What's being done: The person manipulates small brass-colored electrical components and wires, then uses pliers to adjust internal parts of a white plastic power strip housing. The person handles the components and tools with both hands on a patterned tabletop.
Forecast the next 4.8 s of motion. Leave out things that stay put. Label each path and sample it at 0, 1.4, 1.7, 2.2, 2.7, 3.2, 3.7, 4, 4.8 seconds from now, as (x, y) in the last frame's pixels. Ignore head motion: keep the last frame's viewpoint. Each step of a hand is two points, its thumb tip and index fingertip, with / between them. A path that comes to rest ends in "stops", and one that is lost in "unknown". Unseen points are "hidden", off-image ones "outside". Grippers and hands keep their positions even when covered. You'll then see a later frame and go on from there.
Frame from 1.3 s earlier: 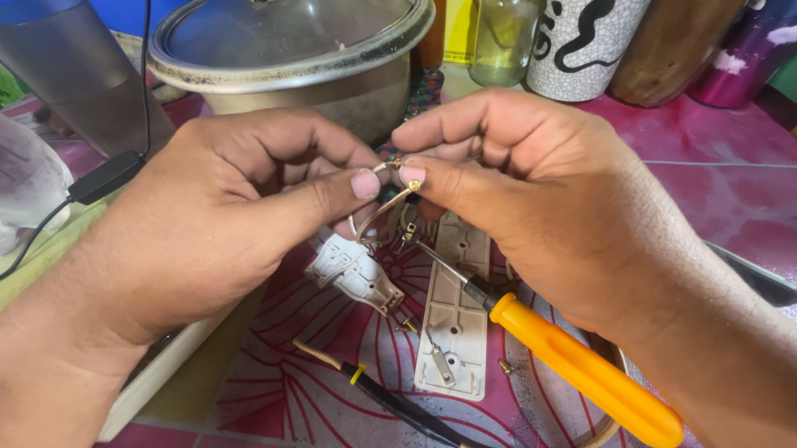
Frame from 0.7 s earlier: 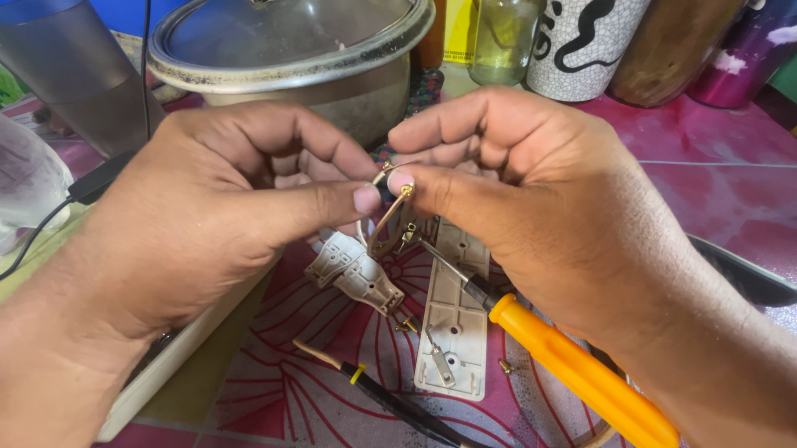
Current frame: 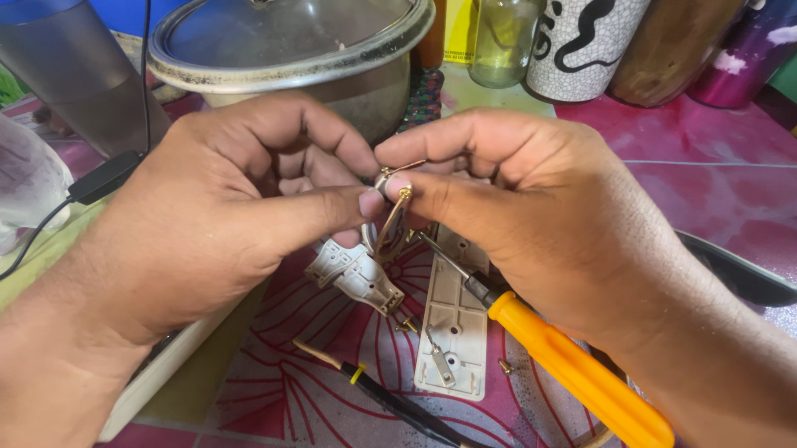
left hand: (373, 205)/(376, 172) (367, 194)/(367, 172) (368, 193)/(372, 181) (370, 193)/(372, 173) (372, 186)/(375, 172) (366, 184)/(366, 177) (374, 173)/(376, 155) (374, 178)/(367, 175) (363, 191)/(362, 193)
right hand: (409, 191)/(381, 169) (411, 179)/(382, 174) (405, 178)/(382, 173) (417, 168)/(420, 136) (409, 164)/(406, 156) (402, 182)/(370, 170) (421, 164)/(391, 150) (419, 174)/(391, 165) (406, 195)/(402, 200)

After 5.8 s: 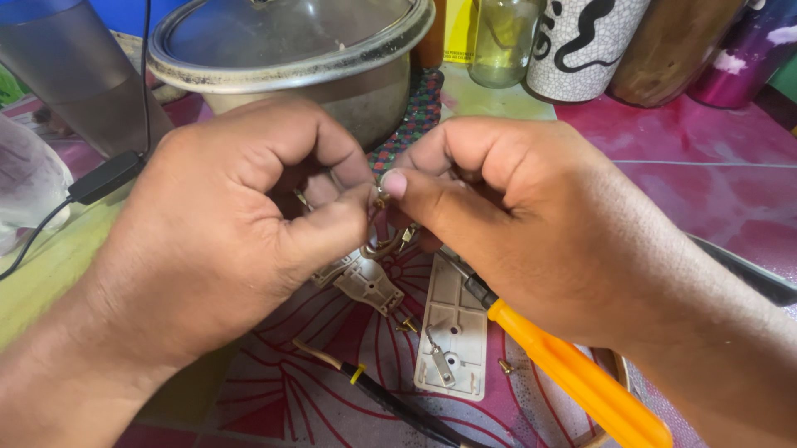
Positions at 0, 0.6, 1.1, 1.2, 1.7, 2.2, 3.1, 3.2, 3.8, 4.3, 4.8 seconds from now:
beige two-wire cord with brass screw terminals: (371, 224) (397, 204) (408, 200) (397, 196) (406, 188) (387, 200) (378, 203) (378, 202) (387, 194) (383, 206) (385, 202)
left hand: (355, 209)/(349, 193) (383, 215)/(367, 173) (387, 198)/(363, 179) (369, 200)/(349, 183) (371, 196)/(355, 166) (372, 185)/(382, 169) (366, 174)/(381, 162) (365, 174)/(380, 161) (354, 159)/(395, 149) (354, 172)/(380, 179) (354, 174)/(381, 184)
right hand: (405, 190)/(410, 223) (420, 198)/(410, 203) (417, 194)/(411, 198) (419, 199)/(408, 194) (421, 178)/(412, 193) (407, 179)/(404, 206) (412, 170)/(409, 220) (416, 170)/(413, 222) (423, 167)/(406, 199) (416, 183)/(396, 202) (412, 187)/(401, 210)

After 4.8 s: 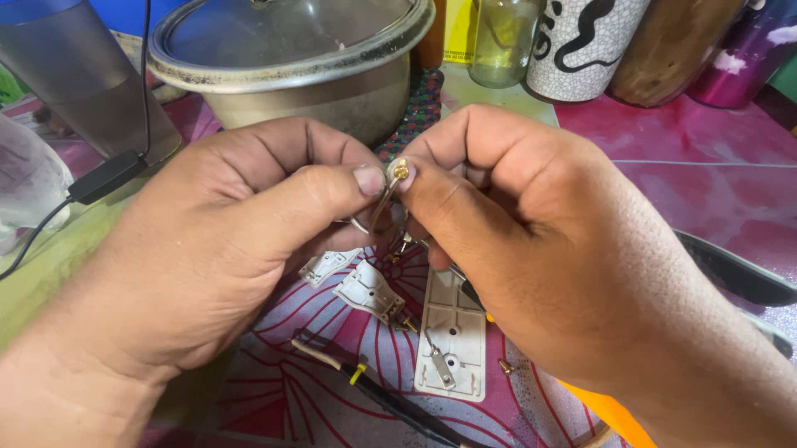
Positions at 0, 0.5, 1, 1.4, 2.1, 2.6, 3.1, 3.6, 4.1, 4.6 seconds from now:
beige two-wire cord with brass screw terminals: (384, 202) (366, 196) (361, 203) (359, 213) (378, 217) (374, 216) (373, 191) (381, 186) (388, 186) (388, 184)
left hand: (353, 174)/(380, 184) (348, 155)/(366, 169) (350, 147)/(357, 170) (337, 143)/(358, 151) (365, 146)/(367, 154) (372, 149)/(384, 147) (362, 135)/(374, 156) (350, 133)/(378, 156) (352, 142)/(375, 164) (361, 147)/(377, 178)
right hand: (411, 187)/(400, 210) (409, 153)/(384, 181) (377, 153)/(379, 165) (445, 152)/(421, 134) (409, 148)/(376, 158) (417, 145)/(389, 163) (395, 177)/(409, 175) (399, 165)/(413, 166) (401, 150)/(403, 174) (401, 152)/(411, 171)

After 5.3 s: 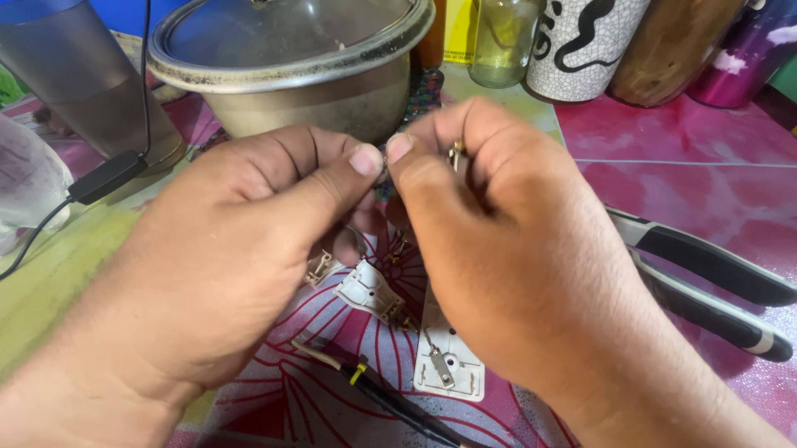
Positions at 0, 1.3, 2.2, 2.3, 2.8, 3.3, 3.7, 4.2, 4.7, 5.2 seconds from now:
beige two-wire cord with brass screw terminals: (384, 178) (384, 166) (384, 167) (385, 167) (386, 151) (391, 157) (392, 160) (396, 183) (388, 182) (379, 177)
left hand: (365, 155)/(392, 186) (359, 155)/(370, 183) (362, 158)/(368, 167) (367, 160)/(369, 169) (354, 135)/(371, 152) (367, 154)/(378, 172) (371, 167)/(382, 151) (376, 190)/(385, 187) (360, 173)/(380, 160) (343, 166)/(368, 163)
right hand: (401, 153)/(399, 175) (372, 181)/(398, 170) (409, 174)/(403, 202) (415, 171)/(405, 205) (408, 170)/(382, 186) (421, 176)/(406, 198) (415, 177)/(408, 202) (426, 190)/(430, 230) (412, 199)/(401, 212) (399, 201)/(383, 206)

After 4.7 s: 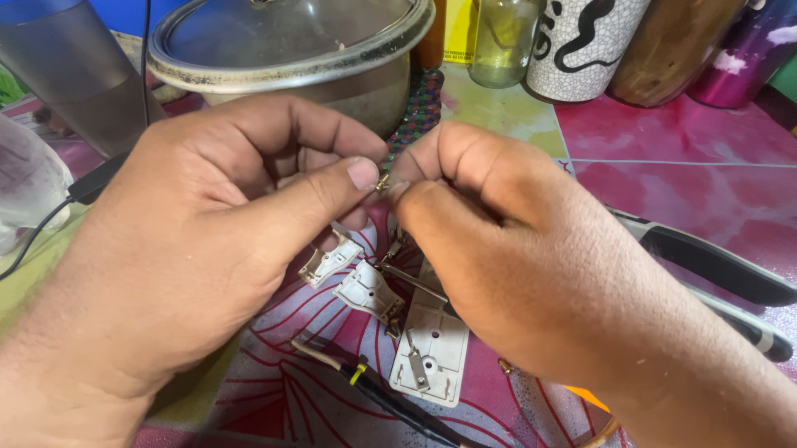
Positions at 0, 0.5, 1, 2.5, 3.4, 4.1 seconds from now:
left hand: (357, 175)/(377, 162) (340, 168)/(366, 164) (353, 165)/(357, 185) (364, 173)/(364, 189) (352, 198)/(360, 193) (357, 163)/(383, 195)
right hand: (409, 201)/(399, 213) (397, 203)/(380, 208) (398, 199)/(391, 212) (408, 181)/(424, 184) (408, 189)/(420, 207) (403, 173)/(409, 211)

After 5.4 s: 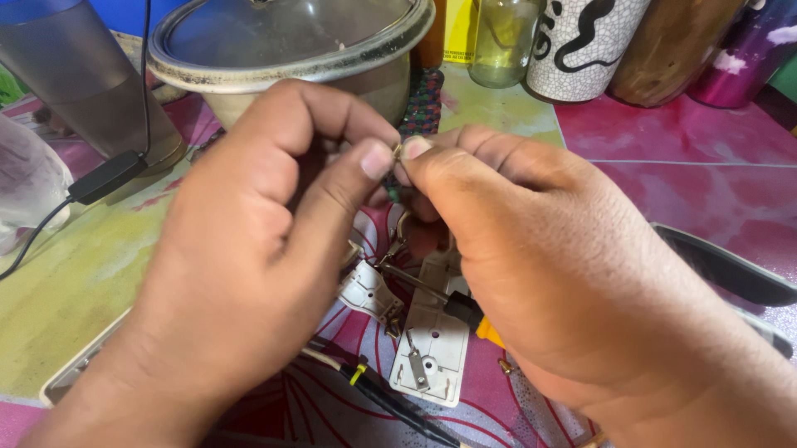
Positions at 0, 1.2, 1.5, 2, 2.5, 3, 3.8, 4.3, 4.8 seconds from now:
beige two-wire cord with brass screw terminals: (398, 154) (367, 189) (367, 191) (385, 173) (387, 176) (398, 181) (400, 175) (408, 199) (400, 211)
left hand: (376, 154)/(375, 151) (341, 182)/(336, 230) (342, 192)/(338, 229) (357, 195)/(369, 190) (365, 192)/(367, 170) (377, 197)/(384, 159) (360, 184)/(364, 155) (355, 182)/(362, 154) (362, 192)/(360, 150)
right hand: (429, 157)/(403, 197) (375, 185)/(390, 185) (390, 195)/(399, 192) (404, 169)/(425, 193) (406, 176)/(418, 216) (430, 191)/(433, 220) (431, 174)/(426, 195) (429, 190)/(397, 193) (426, 186)/(435, 93)

